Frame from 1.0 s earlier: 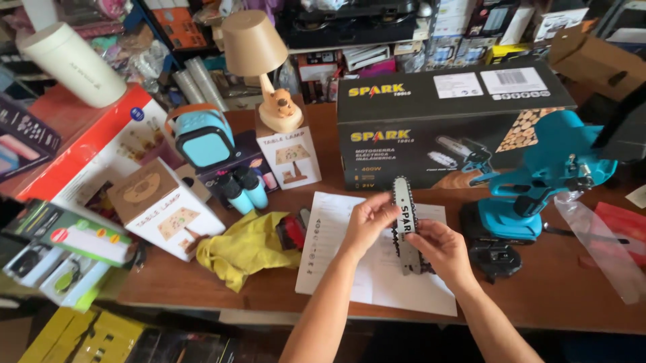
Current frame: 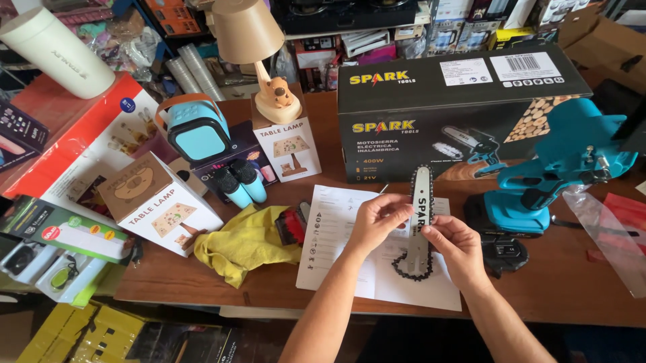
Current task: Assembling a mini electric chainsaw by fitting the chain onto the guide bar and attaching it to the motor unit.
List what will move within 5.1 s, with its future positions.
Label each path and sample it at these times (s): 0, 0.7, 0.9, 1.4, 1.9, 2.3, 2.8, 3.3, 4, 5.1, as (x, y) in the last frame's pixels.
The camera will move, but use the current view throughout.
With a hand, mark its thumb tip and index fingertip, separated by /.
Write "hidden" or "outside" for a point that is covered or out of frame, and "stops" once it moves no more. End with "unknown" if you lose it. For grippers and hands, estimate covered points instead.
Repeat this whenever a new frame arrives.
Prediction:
silver SPARK guide bar: (421, 217) (413, 219) (405, 214) (408, 224) (422, 240) (419, 241) (428, 217) (454, 219) (426, 232) (493, 272)
black saw chain loop: (430, 240) (422, 246) (417, 244) (430, 208) (445, 215) (446, 217) (400, 244) (401, 223) (360, 196) (478, 236)
left hand: (412, 210)/(410, 200) (419, 217)/(408, 225) (410, 211)/(397, 221) (412, 220)/(398, 231) (429, 241)/(414, 240) (425, 236)/(414, 235) (400, 192)/(409, 201) (364, 180)/(359, 175) (384, 152)/(389, 142) (453, 186)/(452, 179)
right hand: (422, 227)/(425, 221) (414, 231)/(420, 225) (414, 231)/(417, 229) (450, 214)/(458, 202) (455, 171)/(455, 168) (452, 177)/(448, 169) (422, 242)/(422, 235) (438, 248)/(456, 231) (421, 254)/(430, 227) (514, 284)/(514, 277)

